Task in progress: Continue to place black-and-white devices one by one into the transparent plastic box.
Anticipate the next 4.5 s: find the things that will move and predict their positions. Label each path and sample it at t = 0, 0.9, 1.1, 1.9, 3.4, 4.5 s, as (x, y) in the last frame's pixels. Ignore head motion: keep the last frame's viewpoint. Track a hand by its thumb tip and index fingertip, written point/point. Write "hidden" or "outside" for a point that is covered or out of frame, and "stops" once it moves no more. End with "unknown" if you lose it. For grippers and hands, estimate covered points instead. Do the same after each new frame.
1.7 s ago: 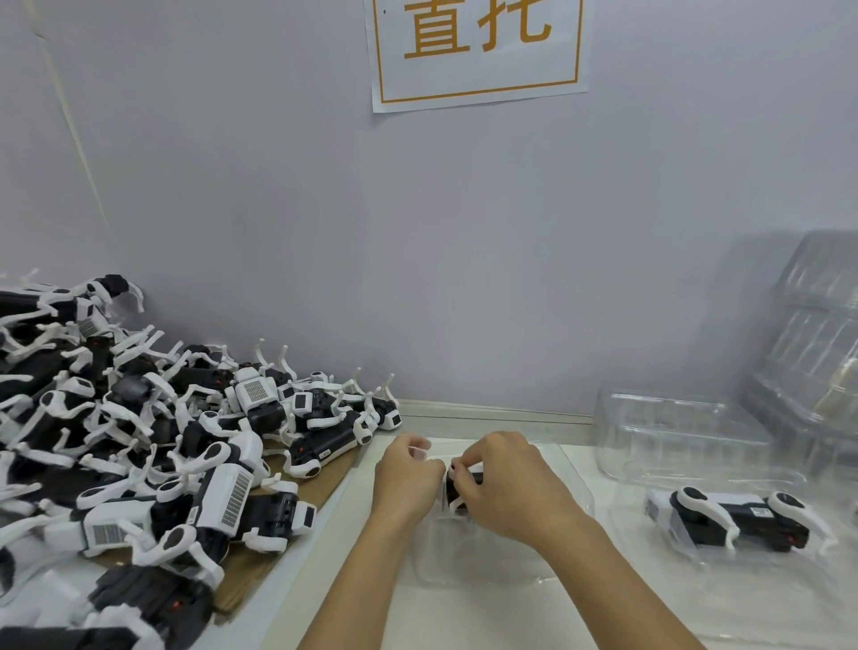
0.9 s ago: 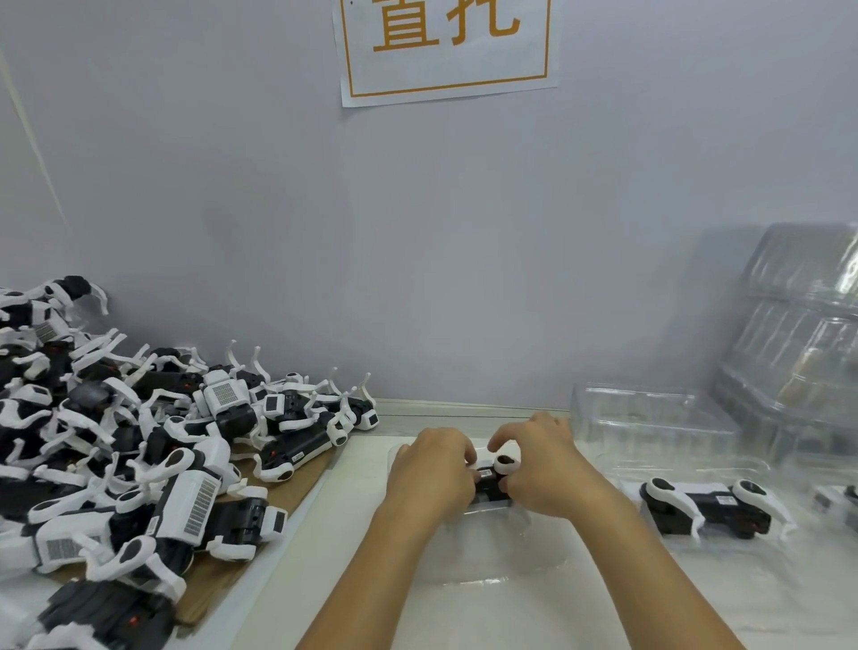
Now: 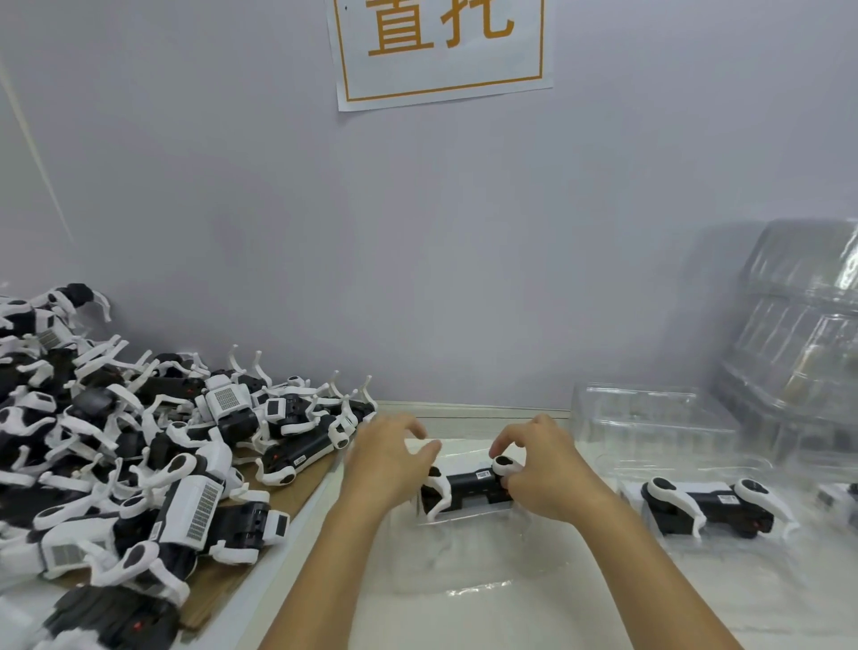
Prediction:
black-and-white robot dog device: (469, 488) (469, 477) (467, 480) (477, 488) (472, 410) (466, 412)
clear plastic tray: (472, 521) (466, 510) (463, 510) (469, 516) (477, 424) (470, 420)
left hand: (436, 438)/(427, 436) (417, 450)/(423, 428) (429, 435)/(430, 425) (512, 535)/(482, 476) (498, 481)/(472, 424) (504, 471)/(473, 415)
right hand: (508, 468)/(486, 451) (495, 448)/(498, 406) (494, 450)/(495, 410) (490, 456)/(489, 427) (509, 400)/(528, 361) (489, 408)/(488, 388)

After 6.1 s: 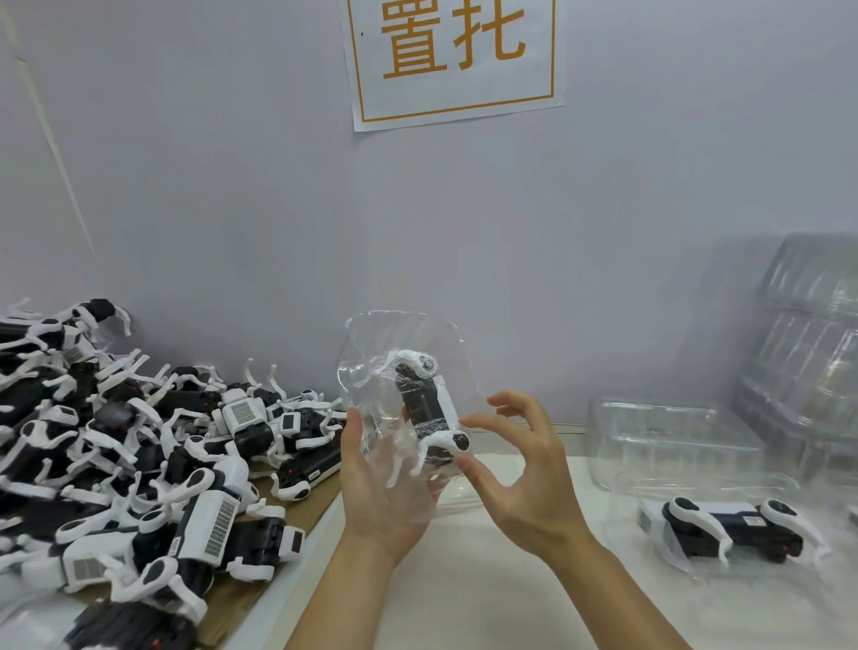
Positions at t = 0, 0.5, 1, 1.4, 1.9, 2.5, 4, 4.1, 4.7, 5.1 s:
black-and-white robot dog device: (426, 405) (436, 417) (454, 444) (457, 391) (431, 407) (505, 522) (642, 515) (671, 516) (751, 520) (740, 520)
clear plastic tray: (413, 405) (424, 423) (443, 451) (447, 395) (440, 429) (500, 555) (645, 546) (676, 547) (758, 554) (741, 550)
black-and-white robot dog device: (733, 531) (733, 531) (733, 531) (733, 531) (733, 531) (733, 531) (846, 539) outside hidden hidden
clear plastic tray: (735, 562) (735, 562) (735, 562) (735, 562) (735, 562) (735, 562) (835, 573) (848, 574) hidden hidden
stack of clear plastic trays: (674, 445) (674, 445) (674, 445) (674, 445) (674, 445) (674, 445) (674, 445) (674, 445) (681, 446) (634, 449)
left hand: (371, 405)/(421, 409) (372, 401)/(441, 400) (388, 399)/(429, 401) (404, 365)/(446, 379) (467, 423)/(429, 407) (531, 546)/(510, 468) (514, 506)/(544, 502) (534, 526)/(578, 516) (607, 581)/(635, 521) (493, 501)/(523, 484)
right hand: (456, 453)/(456, 428) (536, 417)/(525, 453) (554, 416)/(553, 452) (539, 419)/(534, 444) (565, 431)/(539, 432) (561, 399)/(545, 390) (549, 405)/(528, 397) (560, 399)/(540, 388) (565, 429)/(555, 405) (548, 462)/(535, 429)

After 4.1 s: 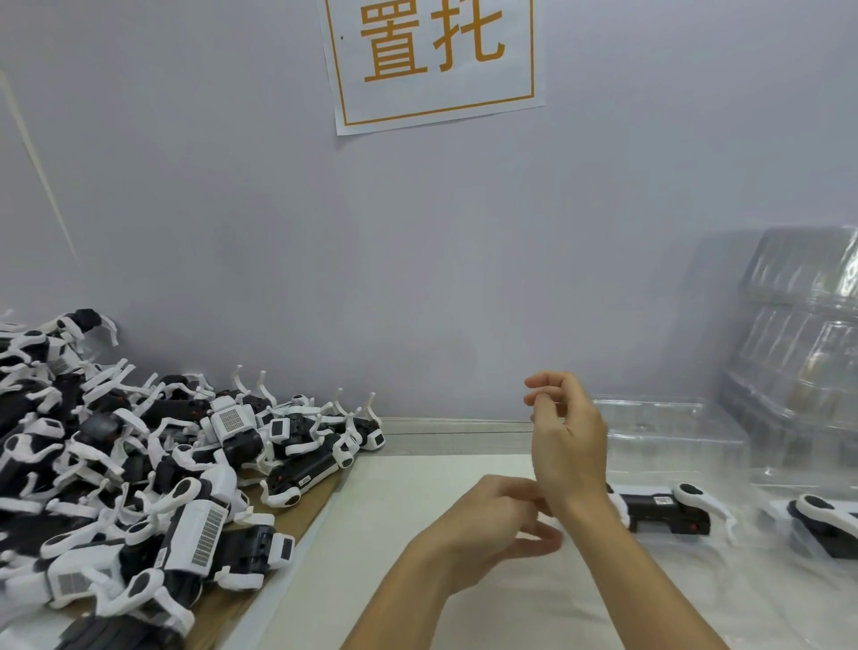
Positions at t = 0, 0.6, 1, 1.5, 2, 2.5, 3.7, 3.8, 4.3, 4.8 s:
black-and-white robot dog device: (654, 512) (733, 513) (723, 515) stops
clear plastic tray: (660, 543) (740, 547) (724, 545) stops
stack of clear plastic trays: (666, 441) (666, 441) (621, 446) (561, 453) (468, 431) (463, 424) (461, 424) (460, 426) (467, 421) (471, 416)
left hand: (522, 525)/(566, 514) (595, 578)/(623, 517) (482, 502)/(512, 484) (436, 483)/(451, 469) (417, 435)/(432, 442) (419, 433)/(435, 431) (452, 433)/(458, 427) (468, 438)/(462, 426) (450, 439)/(427, 433) (448, 420)/(460, 428)
right hand: (546, 398)/(525, 387) (552, 428)/(543, 404) (537, 460)/(524, 428) (521, 460)/(510, 439) (460, 424)/(464, 404) (459, 414)/(465, 399) (487, 407)/(474, 396) (491, 406)/(477, 400) (502, 406)/(489, 399) (504, 407)/(498, 397)

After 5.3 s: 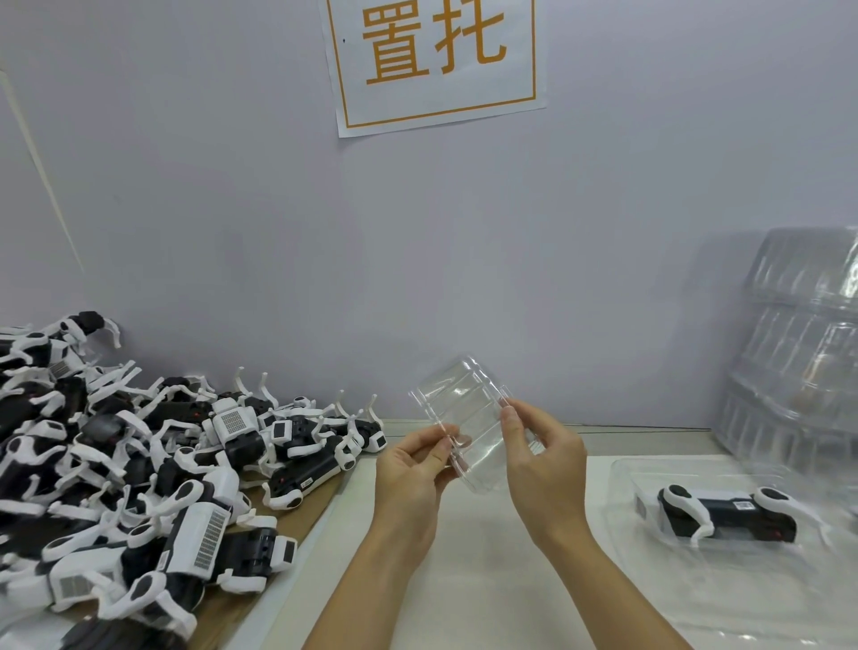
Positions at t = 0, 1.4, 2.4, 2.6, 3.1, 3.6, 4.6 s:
stack of clear plastic trays: (472, 420) (612, 357) (607, 449) stops
clear plastic tray: hidden (512, 463) (389, 465) (393, 472) (384, 468) (438, 515) (468, 524)
black-and-white robot dog device: (307, 472) (307, 472) (307, 472) (307, 472) (307, 472) (307, 472) (353, 458)
left hand: (446, 443)/(457, 430) (415, 454)/(451, 466) (318, 365)/(354, 406) (388, 418)/(363, 422) (346, 425)/(341, 429) (410, 461)/(406, 466) (343, 413)/(359, 412)
right hand: (505, 408)/(497, 398) (658, 374)/(641, 361) (402, 474)/(409, 455) (396, 484)/(389, 460) (473, 484)/(473, 438) (497, 470)/(487, 422) (529, 454)/(513, 429)

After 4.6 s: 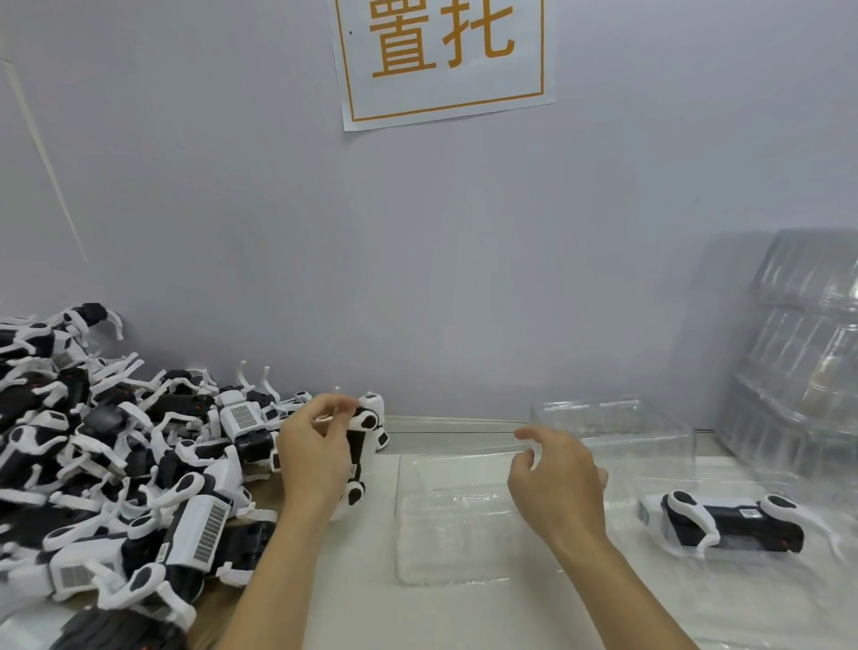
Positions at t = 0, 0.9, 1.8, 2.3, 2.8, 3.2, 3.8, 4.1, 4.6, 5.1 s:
clear plastic tray: (472, 517) (472, 517) (472, 517) (472, 517) (482, 539) stops
black-and-white robot dog device: (354, 453) (452, 415) (443, 401) (485, 413) (473, 446) (473, 471) (479, 482) stops
left hand: (345, 408)/(361, 407) (406, 392)/(392, 382) (424, 400)/(403, 366) (402, 426)/(400, 398) (423, 486)/(439, 457) (422, 482)/(443, 457) (433, 454)/(444, 456) (434, 462)/(440, 456) (436, 457)/(447, 456) (435, 462)/(448, 462)
right hand: (531, 452)/(515, 427) (447, 447)/(453, 383) (465, 425)/(492, 365) (491, 432)/(486, 398) (479, 460)/(469, 432) (483, 480)/(473, 460) (483, 486)/(475, 456) (482, 485)/(474, 454) (483, 481)/(473, 450) (488, 486)/(472, 454)

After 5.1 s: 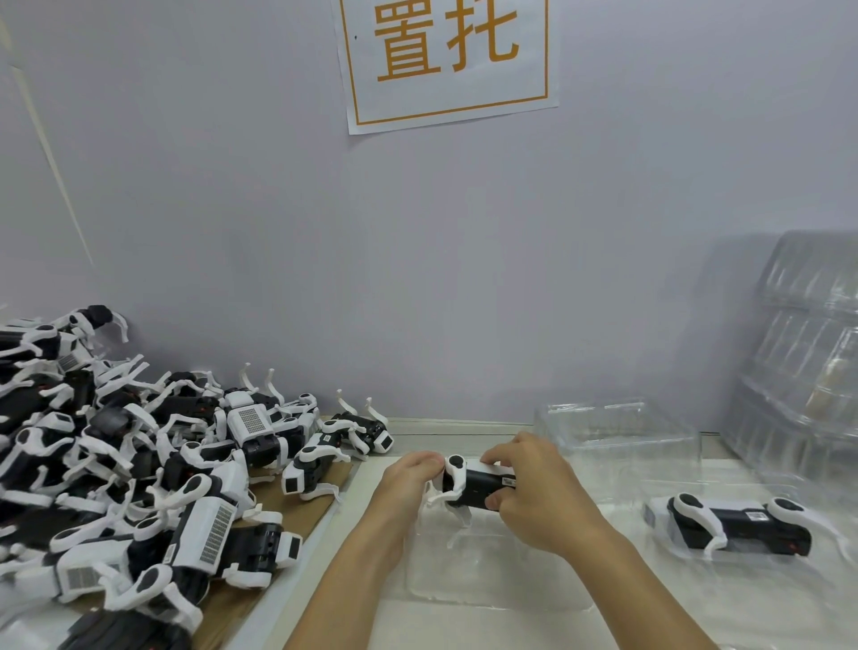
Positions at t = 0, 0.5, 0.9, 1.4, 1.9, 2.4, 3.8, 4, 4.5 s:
black-and-white robot dog device: (484, 487) (483, 491) (485, 497) (483, 500) (483, 503) (487, 507) (497, 506) stops
left hand: (440, 464)/(453, 464) (439, 467)/(445, 460) (430, 484)/(440, 462) (439, 486)/(441, 464) (439, 476)/(451, 454) (460, 487)/(463, 481) (478, 488)/(462, 487) (480, 487)/(462, 488) (443, 476)/(460, 462)
right hand: (493, 489)/(477, 456) (492, 488)/(476, 455) (497, 493)/(477, 464) (492, 495)/(477, 463) (493, 500)/(478, 465) (497, 499)/(483, 481) (506, 489)/(514, 477) (504, 486)/(514, 474) (530, 487)/(543, 484)

